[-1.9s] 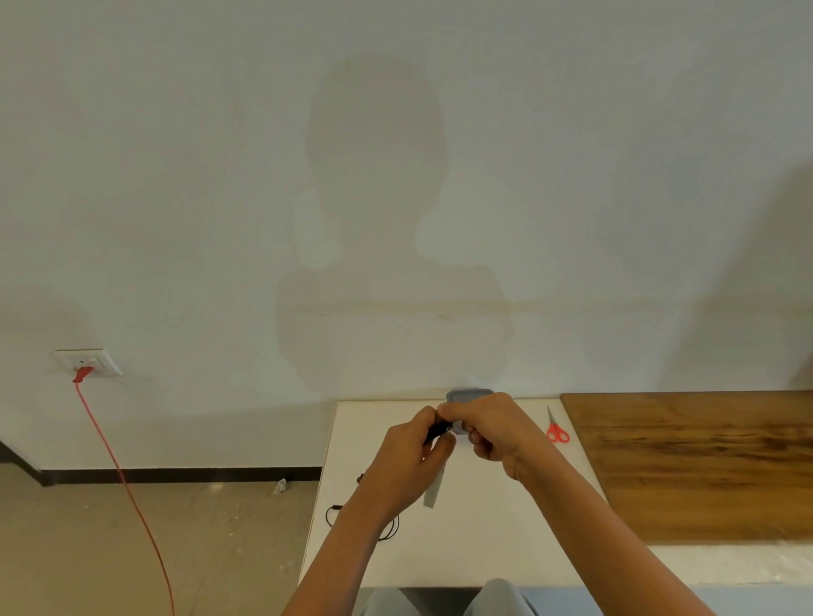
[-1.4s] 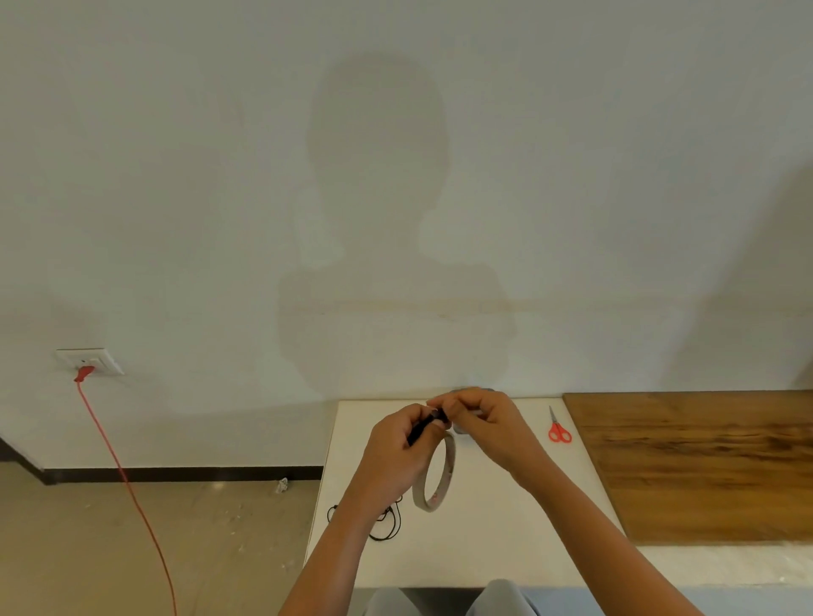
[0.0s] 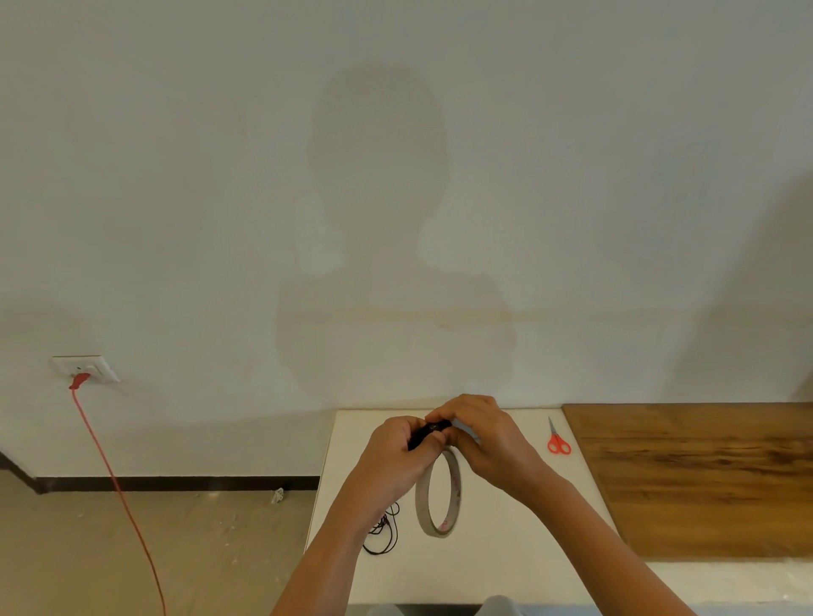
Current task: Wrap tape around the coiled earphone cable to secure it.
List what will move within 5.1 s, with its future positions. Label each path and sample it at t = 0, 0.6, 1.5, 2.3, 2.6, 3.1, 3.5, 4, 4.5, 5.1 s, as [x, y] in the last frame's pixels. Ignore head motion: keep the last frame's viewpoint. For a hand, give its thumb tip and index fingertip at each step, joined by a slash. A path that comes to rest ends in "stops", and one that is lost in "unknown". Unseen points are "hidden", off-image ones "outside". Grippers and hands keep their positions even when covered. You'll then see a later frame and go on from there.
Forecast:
black earphones with small earbuds: [428, 432] [425, 435] [413, 434] [418, 466] [420, 469] [428, 481] [430, 473] [424, 430] stops
roll of tape: [438, 490] [431, 491] [420, 487] [434, 527] [437, 527] [442, 538] [450, 527] [441, 484] stops
red-handled scissors: [556, 439] [556, 439] [556, 439] [556, 439] [556, 439] [556, 439] [556, 439] [553, 443] [527, 479] [508, 491]
left hand: [445, 428]/[445, 449] [437, 426]/[422, 436] [417, 431]/[423, 448] [402, 453]/[411, 459] [416, 460]/[419, 468] [419, 476]/[423, 486] [418, 468]/[424, 472] [409, 430]/[418, 430] [412, 432]/[420, 435] [415, 426]/[423, 429]
right hand: [445, 422]/[427, 415] [440, 417]/[426, 424] [423, 476]/[439, 460] [433, 494]/[441, 500] [433, 507]/[442, 508] [438, 520]/[445, 513] [481, 478]/[490, 478] [556, 467]/[558, 465] [520, 483]/[536, 484] [514, 491]/[514, 500]

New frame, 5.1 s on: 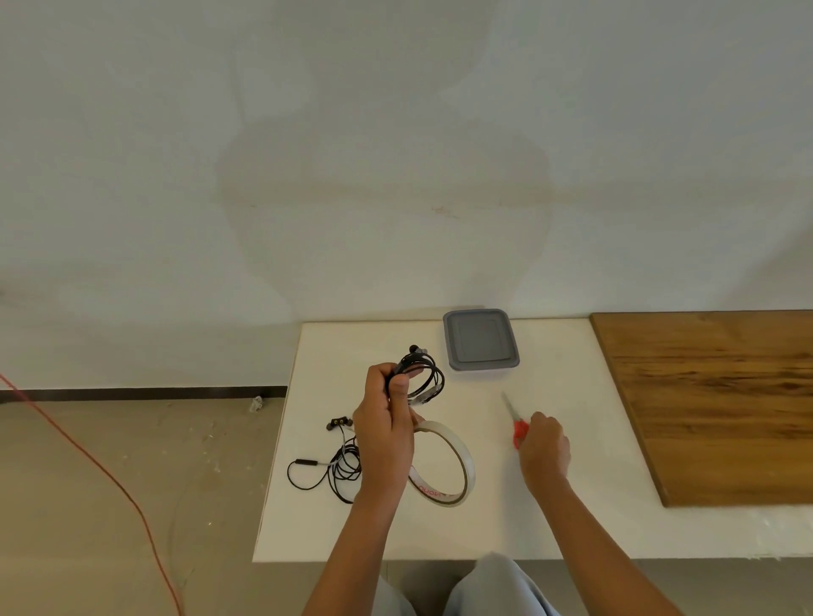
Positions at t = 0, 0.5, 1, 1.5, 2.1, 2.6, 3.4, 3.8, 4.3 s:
black earphones with small earbuds: [417, 376] [397, 358] [395, 365] [378, 369] [416, 382] [428, 392] [413, 395] [402, 384] [394, 367]
roll of tape: [440, 462] [418, 476] [417, 507] [382, 521] [401, 528] [410, 536] [397, 518] [398, 488] [400, 457]
red-handled scissors: [518, 425] [495, 480] [492, 559] [510, 473] [490, 477] [487, 478] [487, 468] [493, 469] [490, 475]
left hand: [397, 372]/[408, 373] [369, 350]/[390, 350] [366, 352]/[387, 357] [349, 349]/[367, 360] [388, 361]/[398, 365] [406, 370]/[414, 375] [390, 373]/[401, 385] [383, 365]/[393, 378] [378, 352]/[387, 362]
right hand: [526, 427]/[525, 437] [495, 487]/[499, 481] [495, 544]/[497, 535] [510, 507]/[500, 456] [507, 507]/[480, 457] [501, 496]/[475, 455] [501, 478]/[488, 460] [499, 464]/[507, 476] [424, 442]/[399, 453]

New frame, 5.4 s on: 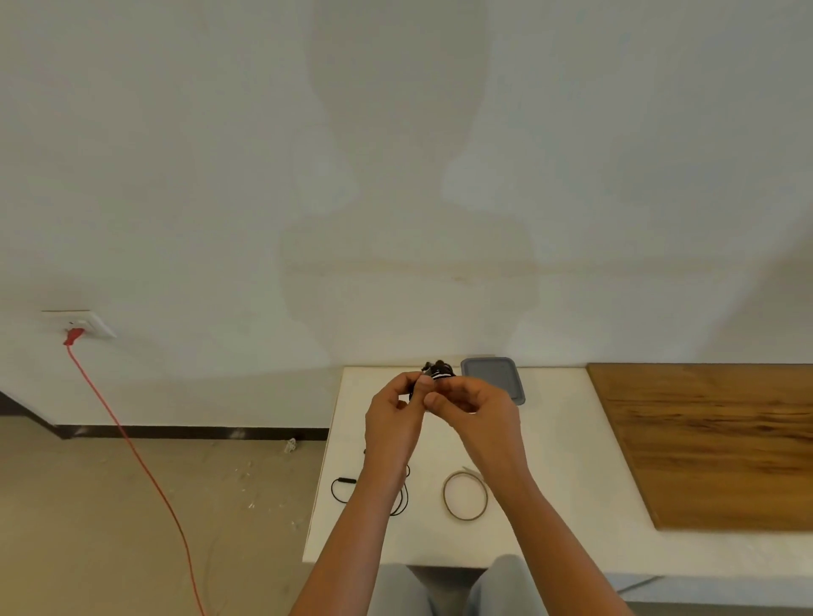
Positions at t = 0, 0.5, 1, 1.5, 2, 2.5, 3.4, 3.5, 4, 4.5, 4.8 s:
black earphones with small earbuds: [436, 373] [442, 393] [443, 399] [446, 408] [439, 413] [442, 423] [443, 445] [444, 445] [447, 458] [449, 471] [444, 471]
left hand: [425, 374]/[436, 378] [442, 392]/[443, 377] [434, 391]/[447, 386] [447, 405]/[457, 399] [440, 417]/[444, 402] [440, 421]/[449, 422] [436, 435]/[431, 424] [434, 436]/[428, 424] [431, 448]/[430, 439] [430, 457]/[418, 444] [433, 470]/[417, 450]
right hand: [428, 395]/[431, 383] [443, 400]/[442, 399] [447, 403]/[439, 412] [455, 414]/[443, 419] [450, 416]/[438, 413] [443, 415]/[439, 426] [444, 437]/[438, 442] [442, 437]/[438, 444] [443, 451]/[440, 463] [431, 466]/[438, 472] [428, 469]/[435, 470]

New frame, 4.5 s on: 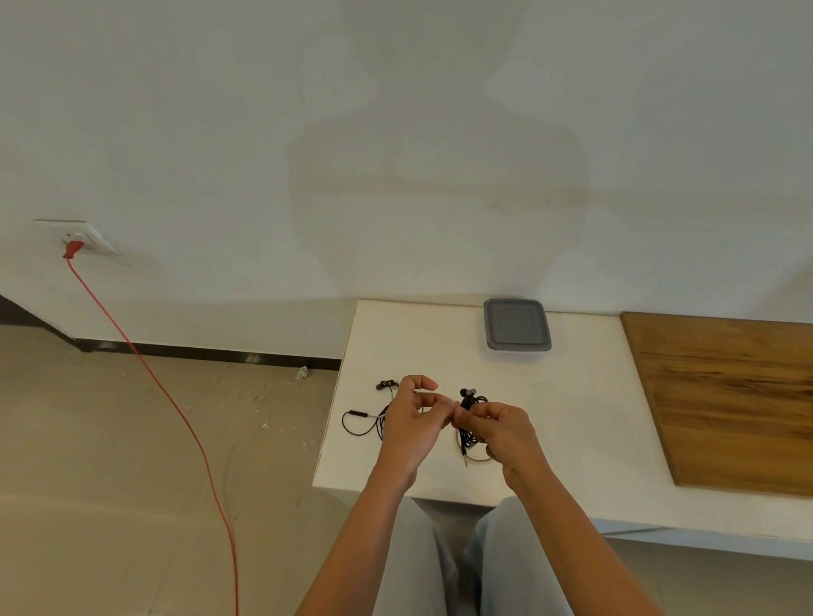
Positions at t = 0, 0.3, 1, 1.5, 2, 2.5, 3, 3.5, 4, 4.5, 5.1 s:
black earphones with small earbuds: [470, 418] [464, 417] [451, 416] [465, 434] [461, 441] [466, 435] [459, 428] [460, 428] [454, 424] [454, 416] [450, 418]
left hand: [451, 402]/[438, 387] [453, 416]/[436, 393] [438, 399]/[423, 385] [461, 421]/[468, 397] [452, 419]/[448, 424] [454, 412]/[457, 408] [446, 404]/[454, 415] [447, 404]/[456, 425] [446, 404]/[449, 410] [441, 392]/[441, 395] [436, 397]/[445, 395]
right hand: [450, 410]/[458, 417] [447, 413]/[454, 415] [459, 403]/[447, 409] [457, 414]/[449, 422] [457, 407]/[458, 432] [457, 409]/[463, 432] [459, 421]/[468, 406] [452, 410]/[445, 398] [456, 388]/[451, 394] [455, 382]/[450, 390] [448, 403]/[442, 416]

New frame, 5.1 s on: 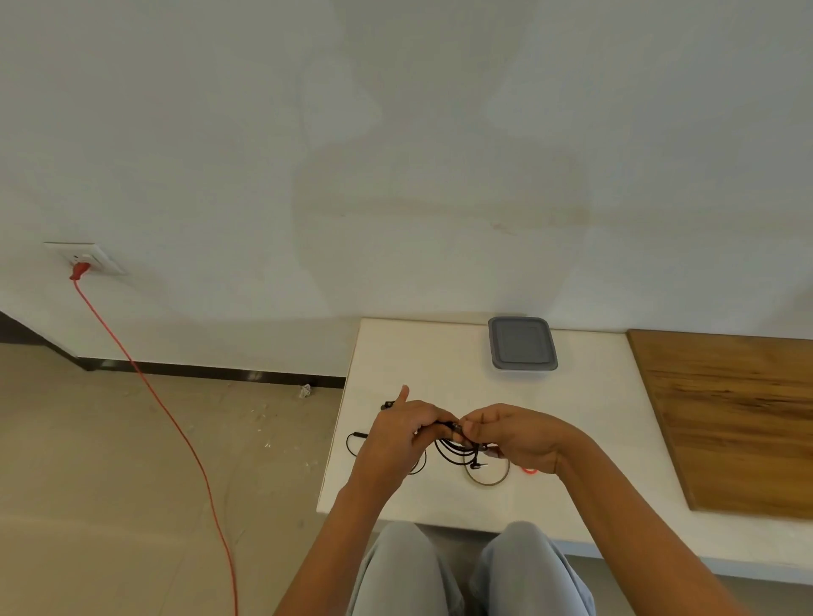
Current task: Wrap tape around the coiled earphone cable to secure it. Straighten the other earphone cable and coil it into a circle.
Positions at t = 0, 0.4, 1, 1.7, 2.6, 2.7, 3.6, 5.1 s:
black earphones with small earbuds: [457, 443] [453, 373] [436, 377] [436, 388] [442, 397] stops
black earphones with inline remote: [366, 439] [366, 439] [366, 439] [383, 396] [399, 449] [420, 514] hidden [471, 606]
left hand: [443, 421]/[452, 419] [427, 406]/[417, 382] [416, 442]/[415, 429] [417, 453]/[414, 445] [399, 368]/[407, 385] [374, 344]/[386, 361] [433, 384]/[441, 413] [275, 431]/[286, 430]
right hand: [456, 428]/[450, 441] [452, 388]/[448, 390] [442, 383]/[435, 379] [445, 399]/[445, 401] [430, 388]/[431, 395] [439, 398]/[444, 410] [452, 385]/[446, 403] [571, 357]/[560, 356]

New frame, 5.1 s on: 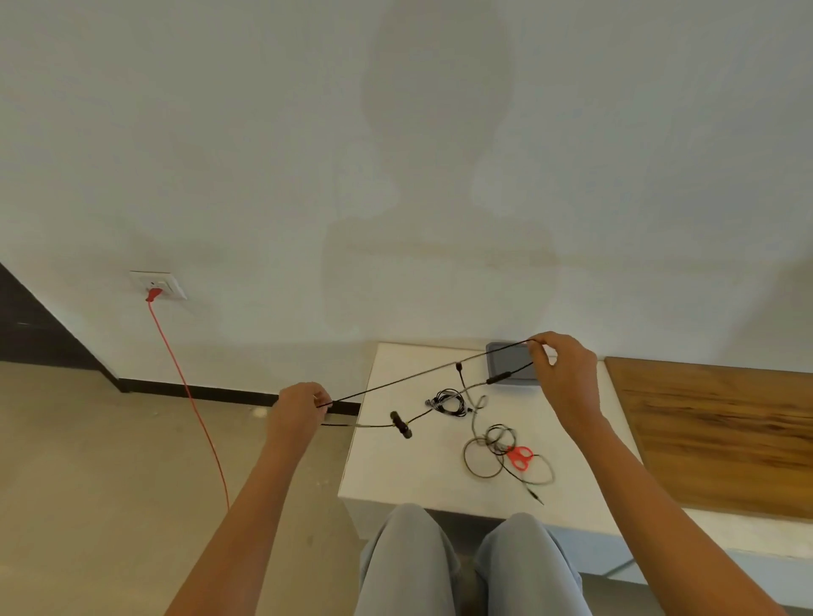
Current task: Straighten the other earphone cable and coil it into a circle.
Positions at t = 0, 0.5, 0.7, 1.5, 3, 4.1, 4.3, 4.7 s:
black earphones with inline remote: [460, 391] [454, 419] [441, 427] [423, 399] [462, 377] [492, 375] [479, 371] [466, 441]
left hand: [318, 406]/[327, 406] [395, 401]/[399, 405] [450, 404]/[448, 392] [400, 338]/[395, 369] [359, 363]/[343, 391] [361, 365]/[362, 394] [397, 367]/[400, 394] [397, 378]/[403, 406]
right hand: [537, 343]/[530, 344] [499, 338]/[493, 339] [457, 345]/[452, 344] [446, 426]/[438, 435] [586, 393]/[561, 379] [578, 394]/[566, 392] [484, 394]/[477, 365] [465, 366]/[452, 376]

